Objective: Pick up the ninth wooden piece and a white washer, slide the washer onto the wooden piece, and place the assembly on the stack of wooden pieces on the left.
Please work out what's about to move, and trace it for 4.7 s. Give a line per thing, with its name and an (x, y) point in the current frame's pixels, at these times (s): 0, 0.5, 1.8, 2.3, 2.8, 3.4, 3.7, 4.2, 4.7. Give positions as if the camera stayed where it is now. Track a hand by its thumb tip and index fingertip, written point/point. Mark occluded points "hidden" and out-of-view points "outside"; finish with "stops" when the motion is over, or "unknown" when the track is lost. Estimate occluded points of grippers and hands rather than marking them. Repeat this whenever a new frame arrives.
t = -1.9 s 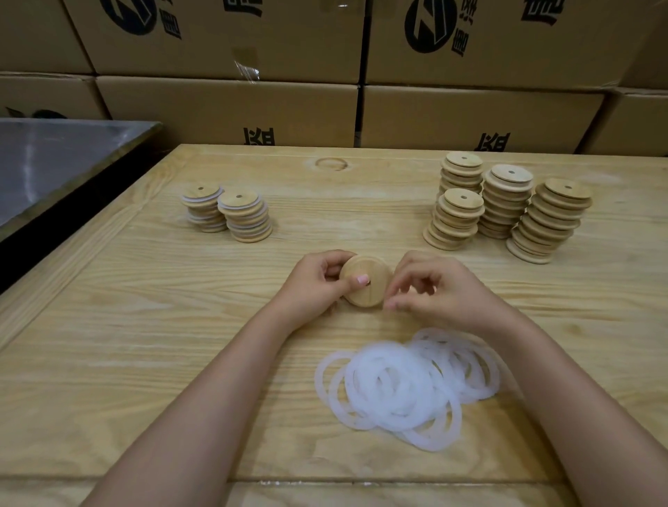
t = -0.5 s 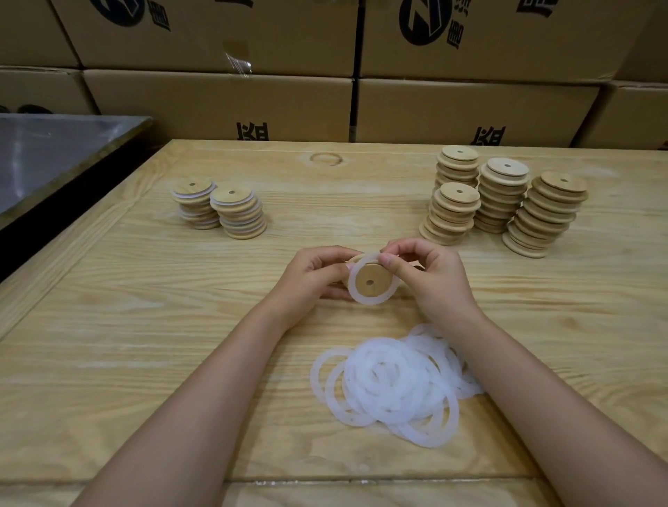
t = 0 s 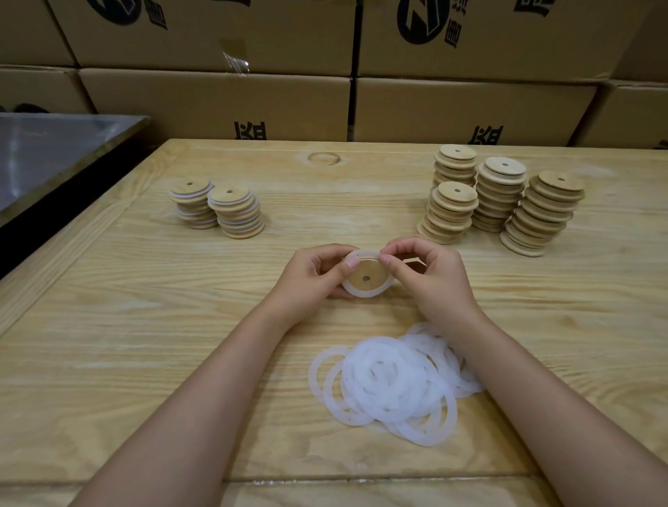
round wooden lid with hole: (366, 275) (364, 274) (362, 272) (358, 270) (353, 265) (349, 262) (349, 259) (347, 256) (352, 259)
white silicone washer: (367, 274) (364, 273) (362, 270) (359, 267) (356, 262) (350, 260) stops
left hand: (355, 259)/(367, 253) (349, 258)/(343, 254) (346, 257)/(342, 256) (347, 256)/(352, 251) (340, 248)/(344, 245) (343, 243)/(350, 245) (343, 241)/(345, 243) (337, 235)/(341, 240) (352, 252)/(357, 248)
right hand: (379, 257)/(381, 258) (383, 262)/(384, 262) (381, 260)/(384, 261) (379, 262)/(381, 268) (376, 266)/(378, 270) (372, 265)/(371, 274) stops

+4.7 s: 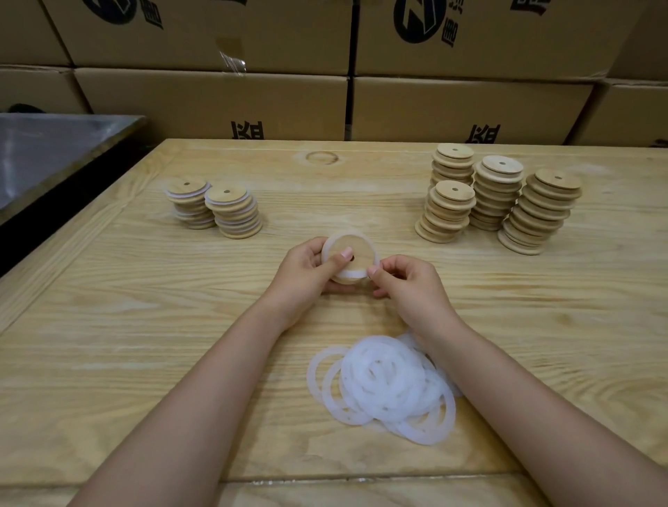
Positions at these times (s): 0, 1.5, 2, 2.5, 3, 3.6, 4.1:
round wooden lid with hole: (350, 258) (352, 254) (342, 263) (342, 260) (345, 261) (337, 265) (339, 267)
white silicone washer: (350, 255) (352, 254) (345, 263) (346, 261) (347, 268) (337, 270) (339, 271)
left hand: (350, 251)/(355, 247) (354, 253)/(344, 238) (341, 244)/(348, 241) (338, 240)/(343, 239) (337, 241)/(345, 239) (332, 250)/(352, 253) (334, 252)/(352, 257)
right hand: (365, 264)/(369, 276) (366, 257)/(369, 269) (366, 265)/(363, 270) (359, 268)/(362, 278) (364, 259)/(368, 272) (366, 264)/(363, 261) (377, 264)/(366, 265)

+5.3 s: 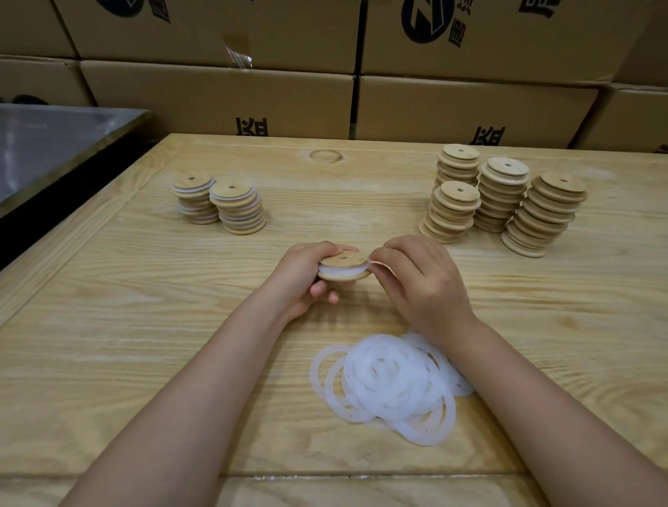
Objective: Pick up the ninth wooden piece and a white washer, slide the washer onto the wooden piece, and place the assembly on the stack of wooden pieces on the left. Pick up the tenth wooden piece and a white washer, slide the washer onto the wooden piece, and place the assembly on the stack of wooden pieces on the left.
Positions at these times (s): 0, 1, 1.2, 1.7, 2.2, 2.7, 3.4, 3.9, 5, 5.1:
round wooden lid with hole: (343, 264) (350, 268) (350, 267) (352, 259) (368, 256) (370, 266) (367, 249) (266, 195) (229, 183) (229, 183)
white silicone washer: (343, 269) (346, 273) (346, 272) (351, 262) (368, 258) (370, 266) (367, 250) (266, 198) (229, 187) (229, 187)
left hand: (339, 250)/(359, 255) (341, 254)/(358, 255) (341, 253)/(358, 253) (337, 245)/(356, 246) (347, 243)/(356, 237) (346, 249)/(347, 253) (375, 269)/(350, 226) (291, 198)/(249, 189) (288, 210)/(282, 207) (322, 245)/(325, 247)
right hand: (380, 253)/(381, 255) (367, 266)/(367, 269) (368, 270)/(363, 272) (374, 264)/(373, 263) (368, 274)/(378, 233) (378, 261)/(385, 244) (377, 256)/(385, 232) (380, 243)/(378, 239) (381, 249)/(373, 246) (382, 249)/(374, 246)

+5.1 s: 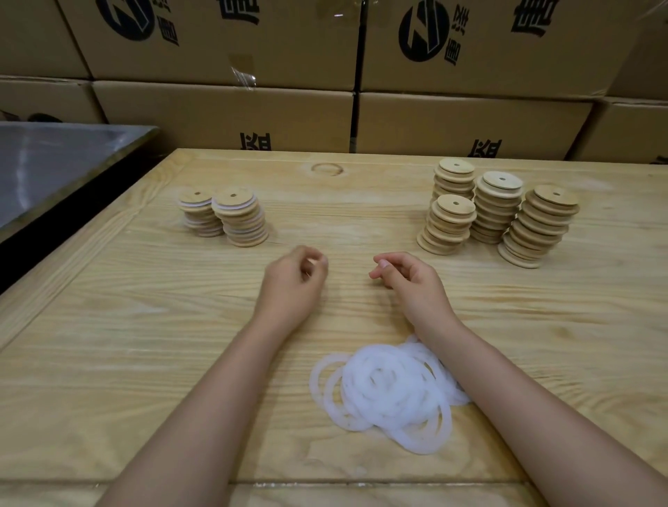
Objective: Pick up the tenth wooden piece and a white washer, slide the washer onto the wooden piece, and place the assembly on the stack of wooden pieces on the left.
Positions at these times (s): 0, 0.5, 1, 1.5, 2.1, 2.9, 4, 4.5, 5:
round wooden lid with hole: (455, 207) (455, 207) (453, 210) (350, 264) (355, 286) (362, 283) stops
white silicone washer: hidden hidden hidden (378, 372) (377, 371) (367, 290) (362, 282) stops
left hand: (322, 257)/(325, 259) (333, 270)/(335, 275) (333, 268)/(335, 274) (336, 260)/(346, 263) (341, 282)/(352, 277) (348, 279)/(361, 277) (358, 277)/(366, 266) (352, 265)/(346, 262) (344, 264)/(344, 267)
right hand: (381, 261)/(372, 258) (437, 234)/(476, 198) (440, 217)/(456, 203) (345, 291)/(349, 261) (365, 360)/(357, 351) (366, 274)/(373, 269) (376, 266)/(375, 263) stops

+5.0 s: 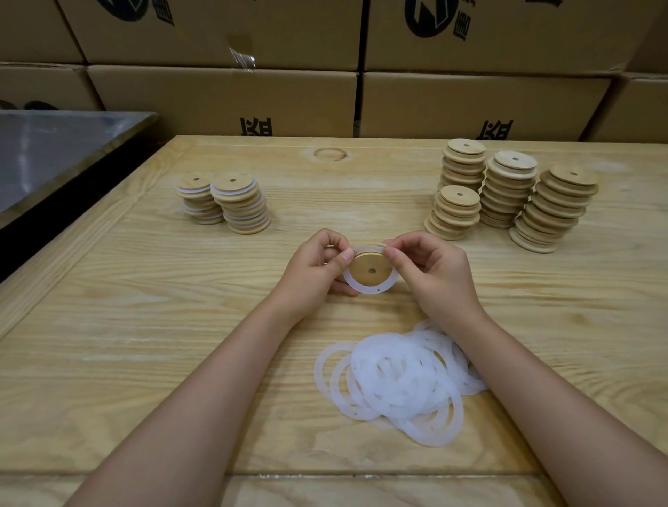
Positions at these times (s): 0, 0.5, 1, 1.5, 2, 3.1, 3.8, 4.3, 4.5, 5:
round wooden lid with hole: (372, 269) (371, 265) (370, 264) (360, 257) (366, 264) (360, 257) (357, 257) (360, 251) (358, 248) (360, 244)
white silicone washer: (371, 269) (372, 265) (371, 264) (362, 257) (366, 261) (362, 255) (358, 253) (361, 247) (359, 244) (361, 241)
left hand: (349, 250)/(348, 253) (348, 250)/(347, 252) (352, 248)/(348, 247) (352, 246)/(359, 248) (357, 248)/(365, 252) (352, 238)/(357, 237) (350, 234)/(359, 245) (350, 238)/(352, 239) (346, 234)/(349, 235) (351, 239)/(348, 236)
right hand: (385, 251)/(386, 249) (393, 251)/(394, 252) (392, 252)/(392, 252) (388, 250)/(389, 257) (387, 247)/(390, 255) (385, 249)/(386, 257) (381, 259)/(379, 266) (380, 254)/(378, 267) (380, 256)/(380, 267) (380, 254)/(377, 261)

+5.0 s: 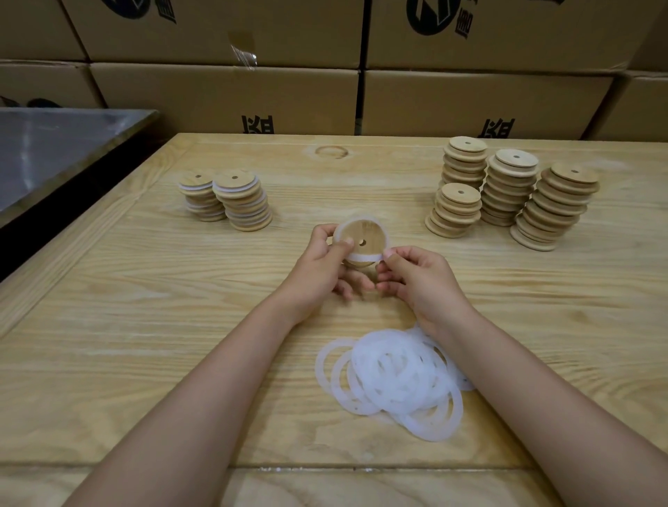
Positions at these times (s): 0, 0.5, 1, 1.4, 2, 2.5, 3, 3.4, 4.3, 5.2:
round wooden lid with hole: (361, 241) (350, 240) (362, 237) (361, 238) (356, 237) (354, 245) (348, 256) (354, 251) (352, 253) (364, 254)
white silicone washer: (362, 238) (351, 238) (363, 236) (361, 238) (356, 237) (357, 252) (351, 256) (355, 250) (352, 254) (365, 258)
left hand: (352, 236)/(349, 233) (347, 223)/(356, 232) (359, 233)/(366, 230) (352, 237)/(362, 233) (351, 238)/(352, 235) (347, 238)/(347, 214) (347, 230)/(358, 240) (347, 218)/(362, 243) (342, 234)/(360, 238) (355, 245)/(368, 224)

